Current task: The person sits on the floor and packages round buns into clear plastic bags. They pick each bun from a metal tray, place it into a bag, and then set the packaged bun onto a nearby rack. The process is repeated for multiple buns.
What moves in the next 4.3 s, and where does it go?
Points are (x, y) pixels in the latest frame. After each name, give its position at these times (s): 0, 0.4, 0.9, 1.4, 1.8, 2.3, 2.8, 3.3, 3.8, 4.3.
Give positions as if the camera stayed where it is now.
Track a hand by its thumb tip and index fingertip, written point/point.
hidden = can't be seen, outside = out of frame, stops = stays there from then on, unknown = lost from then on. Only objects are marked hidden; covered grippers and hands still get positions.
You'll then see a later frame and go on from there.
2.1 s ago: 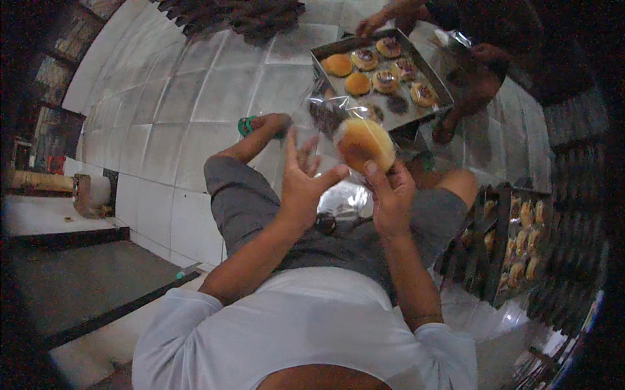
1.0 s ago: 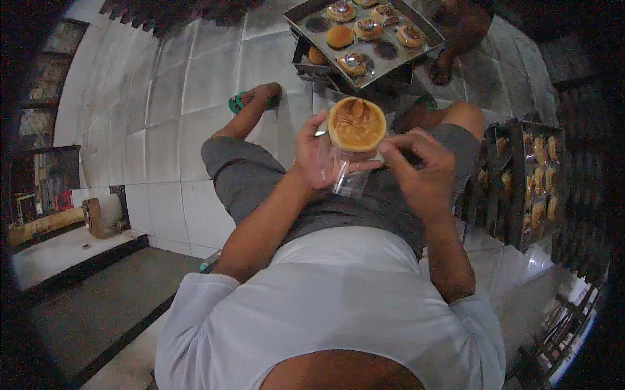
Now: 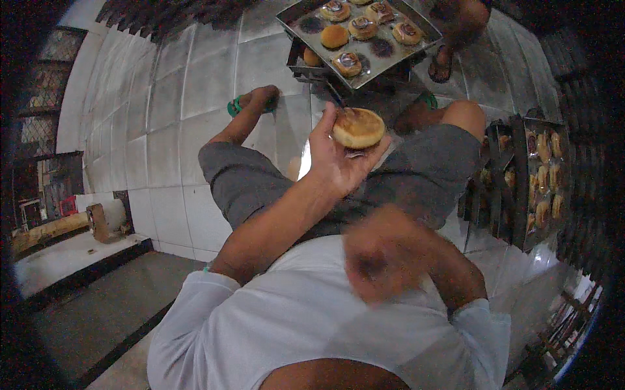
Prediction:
round golden bun: (358, 128) (428, 187) (419, 173) (411, 197) (386, 104) (382, 48) (382, 48) (411, 51) (556, 185) (550, 214)
clear printed plastic bag: (357, 134) (421, 187) (419, 169) (409, 198) (384, 104) (382, 48) (382, 48) (411, 51) (556, 185) (550, 214)
metal tray of bagged buns: (358, 32) (358, 32) (358, 32) (358, 32) (358, 32) (358, 32) (353, 32) (359, 30) (547, 114) (567, 194)
round golden bun: (334, 36) (334, 36) (334, 36) (334, 36) (334, 36) (334, 36) (334, 36) (343, 39) (539, 122) (563, 165)
clear printed plastic bag: hidden hidden hidden hidden hidden (331, 164) (260, 109) (274, 111) (274, 121) (281, 123)
left hand: (321, 96)/(361, 103) (396, 145)/(393, 142) (401, 133)/(401, 130) (378, 199)/(378, 197) (339, 164)/(342, 153) (321, 183)/(315, 180) (267, 115)/(270, 116) (285, 125)/(284, 131) (274, 126)/(279, 126) (274, 129)/(278, 131)
right hand: (366, 279)/(358, 266) (443, 197)/(444, 178) (463, 165)/(461, 174) (434, 208)/(437, 206) (388, 120)/(400, 98) (336, 184)/(338, 170) (362, 75)/(371, 81) (413, 90)/(406, 92) (522, 241)/(515, 232) (540, 193)/(530, 181)

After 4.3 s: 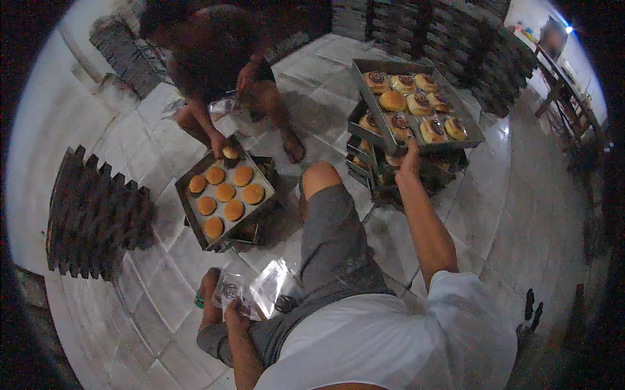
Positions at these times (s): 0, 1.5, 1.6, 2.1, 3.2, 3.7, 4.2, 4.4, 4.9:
round golden bun: (393, 100) (254, 258) (251, 257) (252, 290) (251, 265) (316, 246) (308, 244) (310, 235) (327, 254)
clear printed plastic bag: (234, 292) (218, 260) (223, 259) (240, 278) (254, 275) (320, 251) (308, 243) (312, 238) (328, 254)
left hand: (234, 300)/(238, 299) (231, 268)/(234, 263) (246, 269)/(229, 263) (252, 300)/(253, 287) (218, 274)/(242, 251) (279, 255)/(289, 247) (264, 239)/(271, 247) (275, 257)/(280, 264) (310, 271)/(302, 270)
right hand: (410, 135)/(400, 138) (249, 259)/(250, 241) (251, 258)/(247, 247) (249, 285)/(243, 271) (278, 317)/(273, 315) (327, 251)/(322, 234) (323, 206)/(326, 210) (339, 232)/(343, 234) (343, 246)/(341, 234)

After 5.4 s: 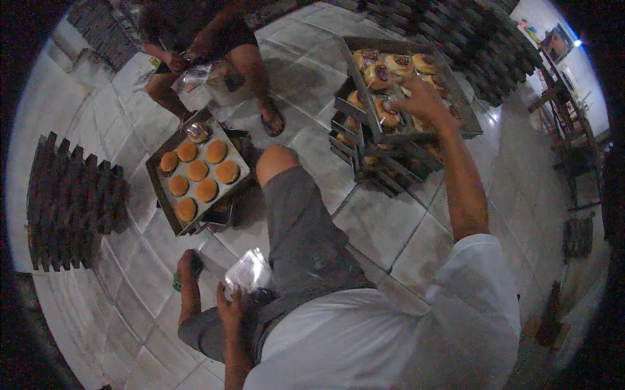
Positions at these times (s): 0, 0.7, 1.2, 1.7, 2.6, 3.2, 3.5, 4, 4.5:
round golden bun: (396, 94) (388, 111) (388, 111) hidden hidden hidden hidden hidden hidden
clear printed plastic bag: (396, 94) (388, 111) (388, 111) hidden hidden hidden hidden hidden hidden
round golden bun: (227, 173) (227, 173) (227, 173) (232, 170) (209, 259) (205, 291) (210, 290) (216, 272) (219, 269)
clear printed plastic bag: hidden (247, 273) (216, 265) (202, 292) (185, 249) (200, 275) (215, 272) (234, 271) (231, 271)
left hand: (234, 289)/(225, 283) (244, 293)/(241, 290) (253, 305)/(249, 299) (194, 299)/(197, 298) (180, 270)/(190, 265) (192, 295)/(203, 275) (224, 303)/(233, 293) (201, 270)/(221, 248) (198, 264)/(218, 246)
right hand: (395, 100)/(402, 72) (406, 140)/(421, 132) (215, 265)/(219, 261) (219, 170)/(226, 162) (210, 270)/(209, 246) (226, 309)/(208, 291) (214, 279)/(208, 272) (233, 287)/(228, 279) (266, 328)/(266, 318)

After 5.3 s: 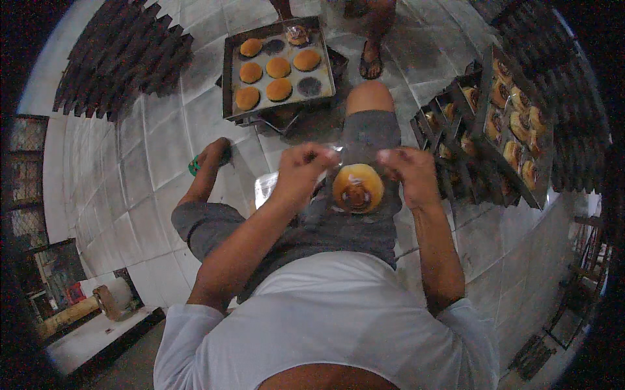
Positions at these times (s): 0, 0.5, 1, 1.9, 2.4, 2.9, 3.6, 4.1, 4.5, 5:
round golden bun: (357, 188) (354, 201) (334, 85) (310, 83) stops
clear printed plastic bag: (357, 182) (353, 203) (334, 85) (310, 83) stops
round golden bun: (278, 90) (278, 90) (278, 90) (278, 90) (278, 90) (278, 90) (254, 156) (255, 160) (235, 197) (248, 186)
clear printed plastic bag: hidden hidden hidden (297, 197) (271, 182) (227, 169) (217, 151) (208, 150) (220, 166) (248, 168)
left hand: (331, 154)/(331, 157) (322, 210)/(319, 214) (279, 191)/(275, 180) (281, 214)/(281, 196) (301, 220)/(297, 218) (223, 168)/(226, 170) (207, 159)/(218, 165) (251, 174)/(244, 153) (204, 193)/(232, 168) (248, 204)/(262, 201)
right hand: (385, 160)/(383, 162) (387, 212)/(388, 214) (321, 108)/(330, 81) (295, 184)/(302, 165) (282, 171)/(285, 166) (293, 92)/(303, 88) (258, 151)/(267, 134) (275, 162)/(274, 144) (254, 214)/(238, 190) (250, 181)/(253, 172)

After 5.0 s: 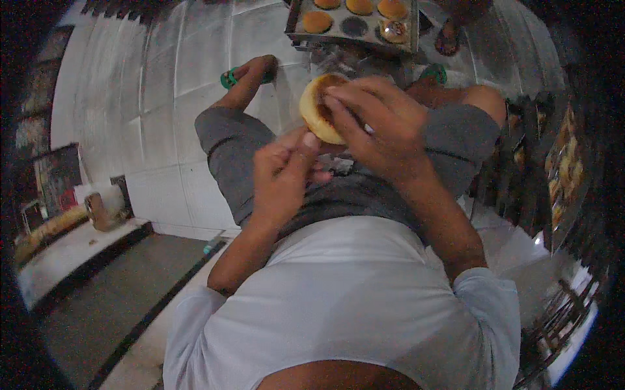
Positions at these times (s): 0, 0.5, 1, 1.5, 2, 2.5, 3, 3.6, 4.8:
round golden bun: (327, 108) (364, 104) (367, 108) (389, 98) (395, 99) (381, 91) (370, 94) (395, 114) (431, 174)
clear printed plastic bag: (332, 88) (360, 124) (365, 121) (394, 107) (401, 109) (384, 105) (373, 111) (392, 125) (432, 174)
left hand: (316, 131)/(327, 132) (316, 81)/(372, 92) (324, 72)/(374, 80) (371, 64)/(399, 79) (383, 63)/(402, 79) (356, 58)/(385, 68) (347, 57)/(376, 67) (364, 77)/(403, 93) (388, 171)/(380, 173)
right hand: (334, 103)/(340, 94) (374, 125)/(380, 114) (339, 190)/(354, 181) (362, 179)/(369, 162) (376, 178)/(385, 173) (362, 180)/(368, 172) (342, 217)/(350, 210) (428, 184)/(440, 134) (438, 201)/(440, 202)

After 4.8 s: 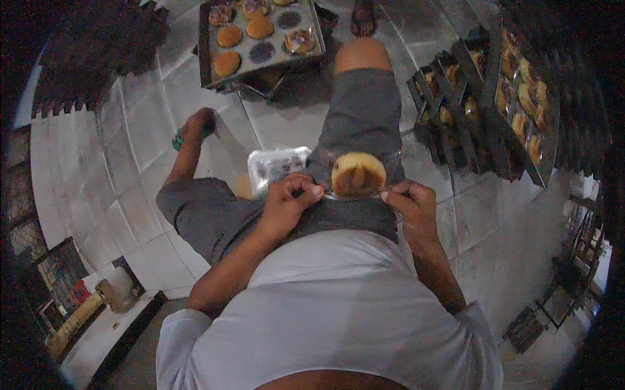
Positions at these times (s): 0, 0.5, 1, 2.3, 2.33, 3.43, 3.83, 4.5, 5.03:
round golden bun: (358, 175) (326, 152) (256, 51) stops
clear printed plastic bag: (356, 176) (326, 152) (256, 51) stops
round golden bun: (227, 63) (227, 63) (227, 63) (227, 63) (227, 63) (235, 123) (256, 150) (247, 161) (243, 150)
clear printed plastic bag: hidden hidden (279, 166) (206, 118) (213, 116) (169, 144) (193, 161) (187, 164) (191, 151)
left hand: (320, 186)/(316, 190) (306, 170)/(304, 160) (279, 188)/(275, 179) (203, 125)/(213, 134) (208, 119)/(217, 130) (199, 151)/(203, 136) (240, 177)/(217, 150) (189, 168)/(212, 169) (186, 167)/(230, 158)
right hand: (387, 192)/(390, 192) (339, 155)/(342, 122) (262, 121)/(263, 109) (241, 46)/(249, 47) (245, 42)/(254, 42) (238, 138)/(234, 115) (254, 170)/(254, 135) (255, 155)/(252, 133) (238, 168)/(250, 132)

